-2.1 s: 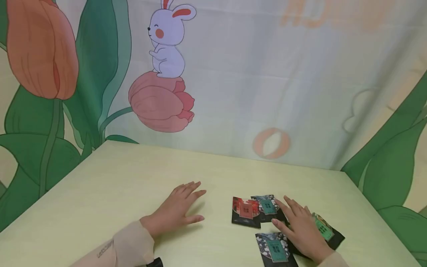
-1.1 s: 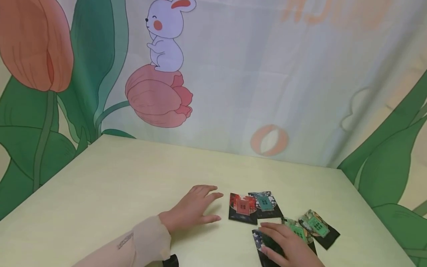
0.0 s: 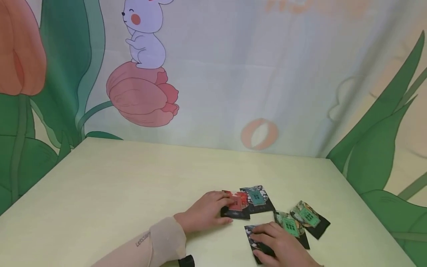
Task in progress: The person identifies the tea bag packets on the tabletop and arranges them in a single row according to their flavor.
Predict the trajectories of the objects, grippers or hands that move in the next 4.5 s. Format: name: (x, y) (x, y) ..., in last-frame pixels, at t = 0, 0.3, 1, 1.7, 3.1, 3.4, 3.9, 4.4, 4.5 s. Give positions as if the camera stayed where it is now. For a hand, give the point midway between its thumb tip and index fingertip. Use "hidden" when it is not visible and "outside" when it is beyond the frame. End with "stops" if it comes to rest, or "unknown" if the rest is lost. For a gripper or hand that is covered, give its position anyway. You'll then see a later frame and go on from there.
red and black tea packet: (236, 205) (234, 204) (232, 207) (223, 209) (195, 213) (190, 213) (182, 215) stops
left hand: (232, 203) (230, 204) (228, 205) (219, 208) (191, 213) (186, 214) (178, 216) stops

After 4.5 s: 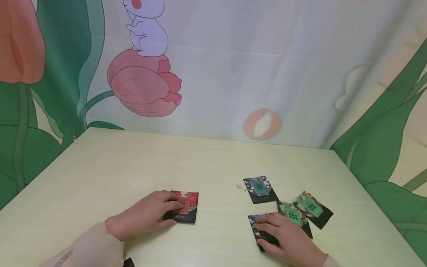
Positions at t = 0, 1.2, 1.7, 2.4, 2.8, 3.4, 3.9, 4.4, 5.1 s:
blue floral tea packet: (266, 232) (255, 223) (249, 219) (236, 214) (232, 213) (221, 210) (217, 210) (214, 210) (213, 210)
right hand: (251, 226) (241, 218) (235, 216) (225, 212) (220, 210) (211, 207) (208, 207) (206, 208) (210, 202)

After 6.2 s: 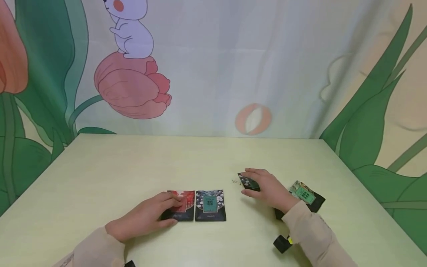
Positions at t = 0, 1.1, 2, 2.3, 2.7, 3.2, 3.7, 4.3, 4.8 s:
blue floral tea packet: (254, 183) (254, 183) (253, 186) (252, 187) (250, 190) (249, 193) (247, 196) (242, 202) (239, 204)
right hand: (240, 179) (247, 181) (246, 185) (245, 186) (244, 190) (243, 193) (241, 195) (237, 200) (234, 203)

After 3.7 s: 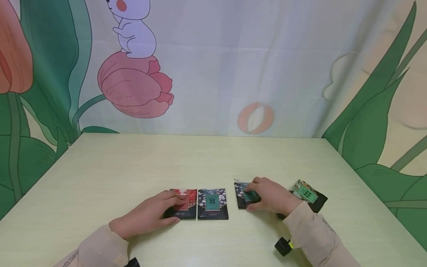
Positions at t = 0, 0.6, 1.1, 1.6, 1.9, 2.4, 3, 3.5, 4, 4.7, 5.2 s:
blue floral tea packet: (249, 195) (244, 200) stops
green and black tea packet: (286, 210) (286, 210) (286, 210) (286, 210) (286, 210) (286, 210) (289, 207) (286, 206) (282, 203) (278, 201) (275, 199)
right hand: (243, 194) (239, 199) (236, 201) (238, 195) (248, 191) (269, 195) (280, 205) (278, 206) (273, 202) (270, 200) (267, 199)

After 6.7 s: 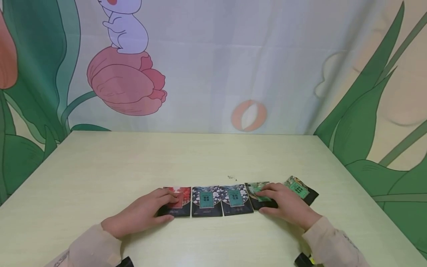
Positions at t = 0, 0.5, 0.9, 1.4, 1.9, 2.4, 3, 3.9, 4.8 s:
green and black tea packet: (300, 191) (300, 191) (300, 191) (300, 191) (299, 193) (299, 192) (298, 192) (295, 192) (288, 193)
right hand: (255, 197) (254, 197) (258, 192) (269, 185) (280, 185) (283, 187) (283, 186) (280, 184) (274, 185)

